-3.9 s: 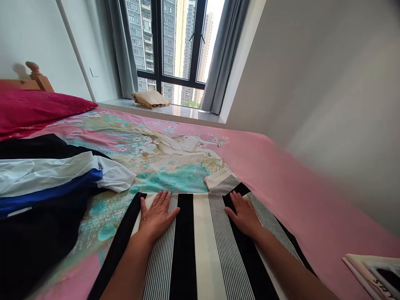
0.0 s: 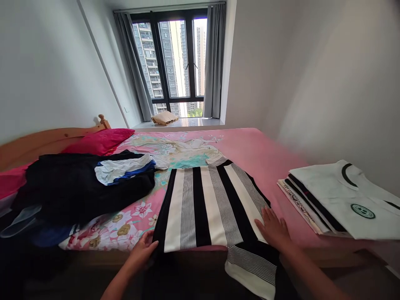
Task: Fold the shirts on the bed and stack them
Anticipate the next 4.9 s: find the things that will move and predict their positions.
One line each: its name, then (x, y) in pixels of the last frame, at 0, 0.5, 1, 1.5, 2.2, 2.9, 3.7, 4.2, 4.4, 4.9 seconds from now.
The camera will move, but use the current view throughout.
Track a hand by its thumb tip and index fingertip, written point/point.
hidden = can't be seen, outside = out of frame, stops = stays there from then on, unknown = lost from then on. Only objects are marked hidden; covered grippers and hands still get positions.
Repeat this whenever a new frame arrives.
black and cream striped shirt: (211, 207) (211, 207) (211, 207) (211, 207) (211, 207) (207, 204) (204, 195) stops
left hand: (160, 239)/(158, 234) (193, 221)/(198, 212) (190, 235)/(184, 220) (172, 227)/(167, 214) (159, 259)/(155, 238) (157, 249)/(161, 240) unknown
right hand: (257, 219)/(263, 209) (216, 216)/(217, 203) (263, 229)/(268, 218) (262, 219)/(267, 209) (286, 261)/(275, 256) (281, 263)/(276, 254) (260, 180)/(259, 183) (262, 205)/(264, 209) (263, 206)/(266, 210) (261, 203)/(263, 206)

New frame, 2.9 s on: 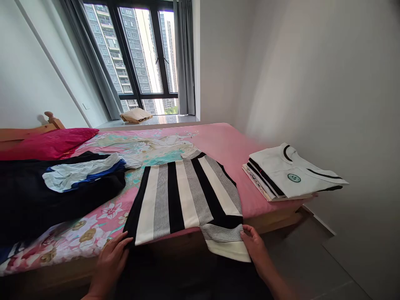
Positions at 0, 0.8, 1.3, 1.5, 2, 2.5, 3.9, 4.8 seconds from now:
black and cream striped shirt: (184, 198) (181, 184) stops
right hand: (240, 231)/(238, 226) (225, 166)/(225, 169) (228, 188)/(231, 191) (229, 189)/(232, 192) (228, 187)/(230, 189) (230, 188)/(231, 189) (215, 165)/(218, 168) (228, 182)/(231, 186)

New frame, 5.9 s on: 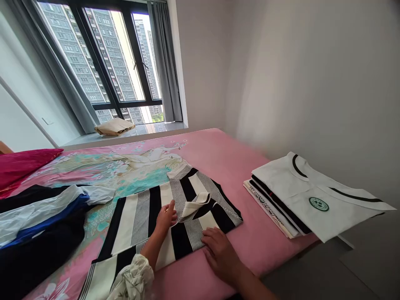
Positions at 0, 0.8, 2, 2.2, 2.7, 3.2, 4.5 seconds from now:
black and cream striped shirt: (162, 221) (165, 222) (170, 225) (170, 225) (169, 220) (168, 229) (170, 237)
left hand: (175, 202)/(174, 205) (191, 227)/(187, 211) (201, 202)/(198, 192) stops
right hand: (209, 250)/(201, 242) (214, 242)/(206, 233) (198, 213)/(197, 212) (192, 176)/(192, 174) (186, 166)/(186, 166) (210, 213)/(204, 214) unknown

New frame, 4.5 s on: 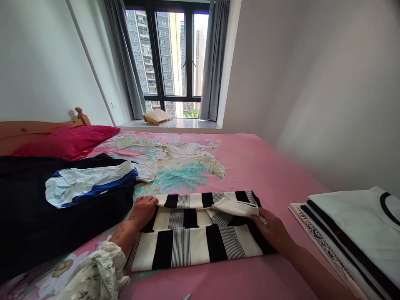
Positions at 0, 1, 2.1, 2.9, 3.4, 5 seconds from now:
left hand: (153, 206)/(158, 207) (179, 208)/(176, 198) (219, 229)/(235, 209) (215, 219)/(217, 212) (219, 209)/(214, 217) (194, 199)/(199, 205)

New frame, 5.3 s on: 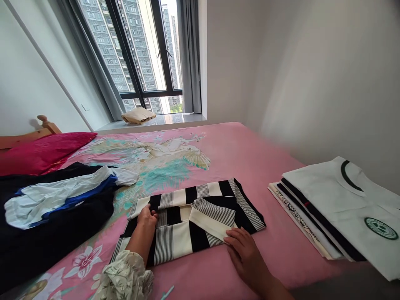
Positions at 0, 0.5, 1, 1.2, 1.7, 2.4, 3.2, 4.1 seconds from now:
right hand: (232, 247)/(224, 241) (231, 249)/(224, 241) (231, 249)/(224, 241) (231, 249)/(224, 239) (234, 241)/(226, 235) (228, 242)/(220, 235) (225, 225)/(212, 213) (240, 235)/(231, 233)

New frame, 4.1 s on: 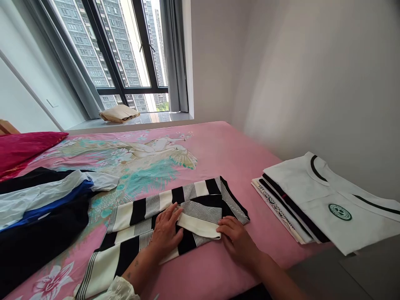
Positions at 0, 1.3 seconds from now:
left hand: (180, 226)/(183, 209) (174, 194)/(171, 199)
right hand: (226, 233)/(218, 232) (217, 203)/(218, 193)

